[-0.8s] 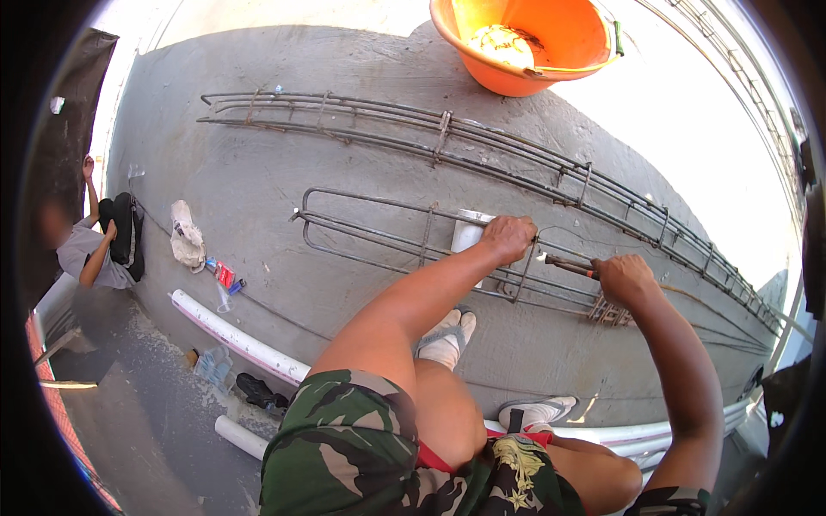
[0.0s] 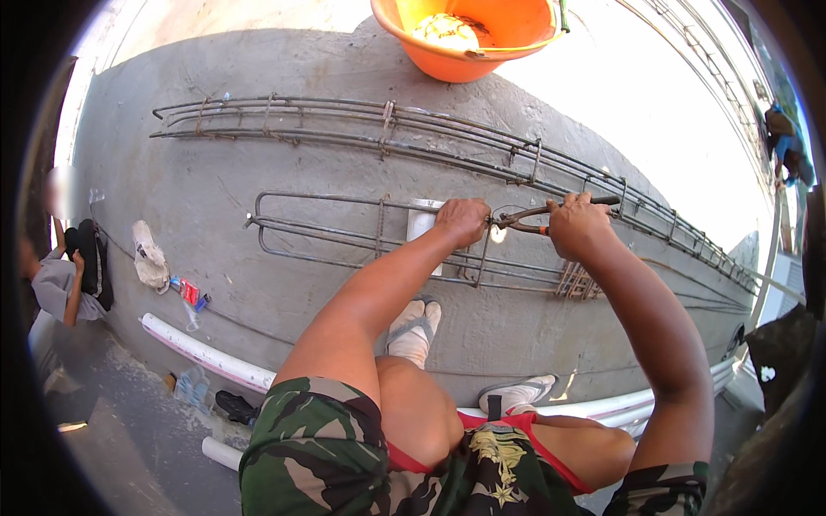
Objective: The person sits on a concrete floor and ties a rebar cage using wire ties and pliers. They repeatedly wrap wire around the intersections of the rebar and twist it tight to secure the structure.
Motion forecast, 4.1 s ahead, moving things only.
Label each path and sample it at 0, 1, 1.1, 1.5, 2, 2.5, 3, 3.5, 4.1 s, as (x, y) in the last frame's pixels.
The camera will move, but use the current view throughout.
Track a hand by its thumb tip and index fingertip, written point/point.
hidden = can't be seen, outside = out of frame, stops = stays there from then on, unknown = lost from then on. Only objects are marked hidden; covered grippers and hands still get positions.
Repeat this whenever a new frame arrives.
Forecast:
thin tie wire: (508, 208) (506, 205) (505, 206) (527, 235) (552, 271) (574, 305) (657, 256) (674, 217) (690, 170)
left hand: (480, 224)/(481, 220) (481, 223)/(483, 222) (480, 223)/(484, 222) (509, 233)/(516, 196) (525, 226)/(525, 194) (529, 228)/(532, 203) (537, 231)/(541, 207) (560, 232)/(555, 192) (555, 233)/(550, 196)
right hand: (551, 228)/(558, 206) (546, 226)/(549, 222) (553, 236)/(552, 226) (558, 234)/(563, 226) (543, 241)/(544, 192) (546, 210)/(548, 211) (565, 217)/(563, 186) (569, 237)/(569, 231) (558, 218)/(560, 210)

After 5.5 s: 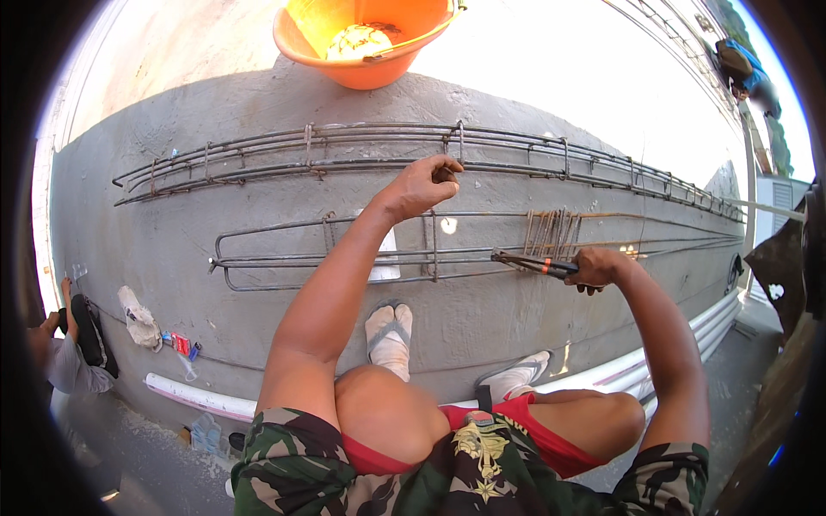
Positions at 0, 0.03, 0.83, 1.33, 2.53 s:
long-handled pliers: (542, 266) (550, 271) (632, 299) stops
left hand: (457, 192)/(461, 174) (457, 192)/(460, 174) (615, 207)/(609, 181) (563, 293)/(551, 286) (549, 276)/(538, 274)
right hand: (570, 284)/(581, 285) (576, 291)/(585, 292) (627, 322)/(636, 312) (617, 332)/(618, 326) (624, 351)/(623, 347)

